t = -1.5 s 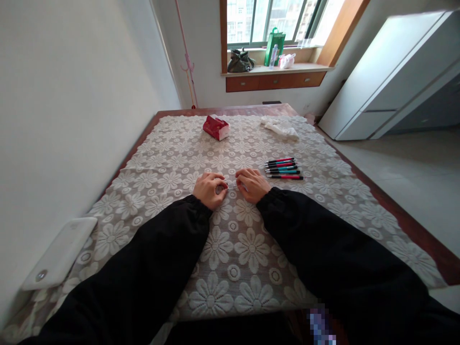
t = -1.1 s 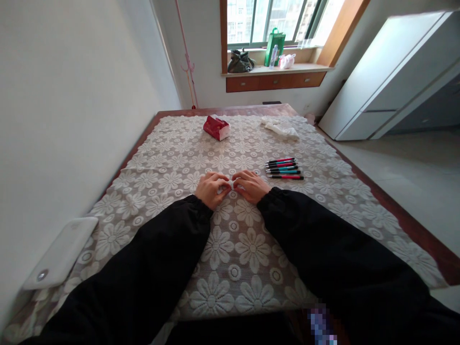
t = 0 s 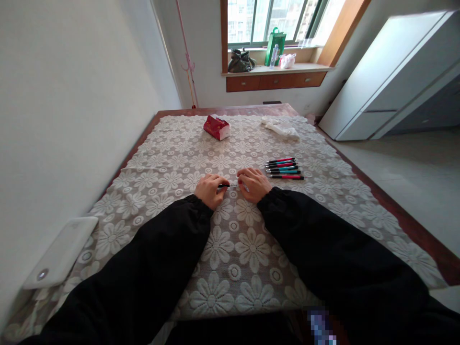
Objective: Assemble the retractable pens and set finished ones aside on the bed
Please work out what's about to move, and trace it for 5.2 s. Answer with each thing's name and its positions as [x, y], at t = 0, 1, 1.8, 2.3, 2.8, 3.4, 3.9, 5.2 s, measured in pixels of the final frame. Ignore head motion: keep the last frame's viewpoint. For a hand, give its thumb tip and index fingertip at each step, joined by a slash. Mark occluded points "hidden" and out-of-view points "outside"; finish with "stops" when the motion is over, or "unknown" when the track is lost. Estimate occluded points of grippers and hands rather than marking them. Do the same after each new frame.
teal retractable pen barrel: [241, 184] [240, 184] [240, 182] [243, 179] [245, 178] [248, 175] [247, 178] [244, 178]
left hand: [225, 187]/[229, 185] [227, 188]/[230, 186] [222, 182]/[227, 179] [220, 185]/[224, 183] [222, 187]/[231, 179] [218, 189]/[237, 176] [218, 189]/[237, 176] [214, 189]/[233, 176]
right hand: [240, 185]/[238, 185] [237, 185]/[236, 185] [236, 187]/[234, 185] [239, 180]/[239, 182] [239, 178]/[238, 179] [238, 177]/[241, 174] [236, 180]/[237, 174] [239, 179]/[238, 176]

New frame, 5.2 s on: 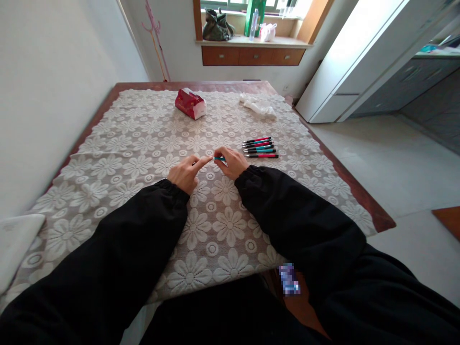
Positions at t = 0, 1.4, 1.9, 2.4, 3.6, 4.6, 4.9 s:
teal retractable pen barrel: [221, 159] [213, 164] stops
left hand: [190, 173]/[210, 158] [205, 169]/[207, 165] stops
right hand: [216, 161]/[215, 158] [212, 166]/[209, 165] stops

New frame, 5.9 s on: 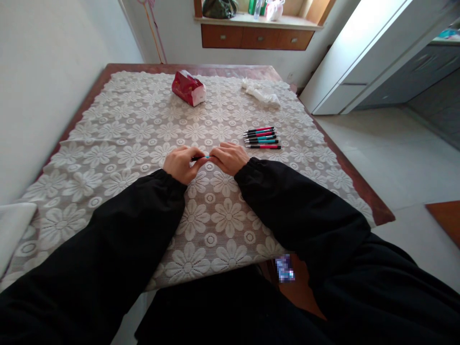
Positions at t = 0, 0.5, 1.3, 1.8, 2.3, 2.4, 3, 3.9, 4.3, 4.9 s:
left hand: [205, 159]/[202, 158] [206, 158]/[205, 157] [208, 162]/[206, 160] [202, 156]/[200, 162] [202, 158]/[195, 169] [202, 159]/[193, 171] [202, 162]/[197, 168] [201, 160]/[198, 166] [202, 161]/[200, 165] [201, 158]/[202, 155]
right hand: [207, 159]/[211, 159] [208, 156]/[211, 158] [209, 161]/[211, 162] [208, 159]/[212, 160] [208, 161]/[213, 164] [208, 162]/[212, 164] [210, 161]/[213, 165] [209, 159]/[211, 161] [208, 160]/[209, 160] [209, 156]/[211, 148]

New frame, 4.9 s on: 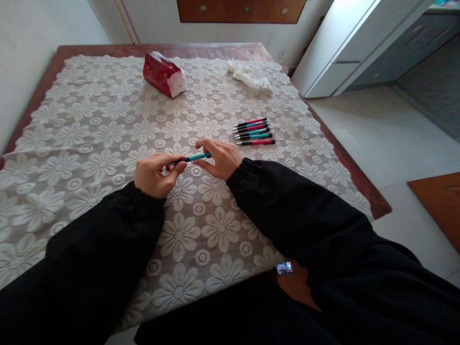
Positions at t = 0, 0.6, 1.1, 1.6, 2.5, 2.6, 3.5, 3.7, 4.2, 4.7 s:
teal retractable pen barrel: [198, 157] [201, 157] [201, 155] [198, 158] [201, 157] [199, 156] [199, 157] [198, 156] [242, 120] [252, 119]
black pen grip section: [182, 161] [183, 165] [183, 164] [181, 164] [184, 164] [183, 164] [183, 165] [184, 163] [229, 122] [242, 121]
left hand: [184, 163]/[186, 158] [185, 168]/[189, 165] [186, 167]/[189, 163] [185, 167]/[188, 162] [185, 167]/[188, 163] [185, 166]/[189, 165] [187, 168]/[189, 165] [187, 167]/[189, 163] [192, 169]/[191, 173] [194, 172]/[192, 174]
right hand: [194, 160]/[196, 150] [201, 160]/[193, 146] [201, 156]/[197, 150] [198, 167]/[194, 160] [198, 161]/[196, 158] [199, 159]/[196, 157] [199, 161]/[196, 159] [198, 158]/[198, 157] [234, 127]/[231, 127] [248, 120]/[240, 119]

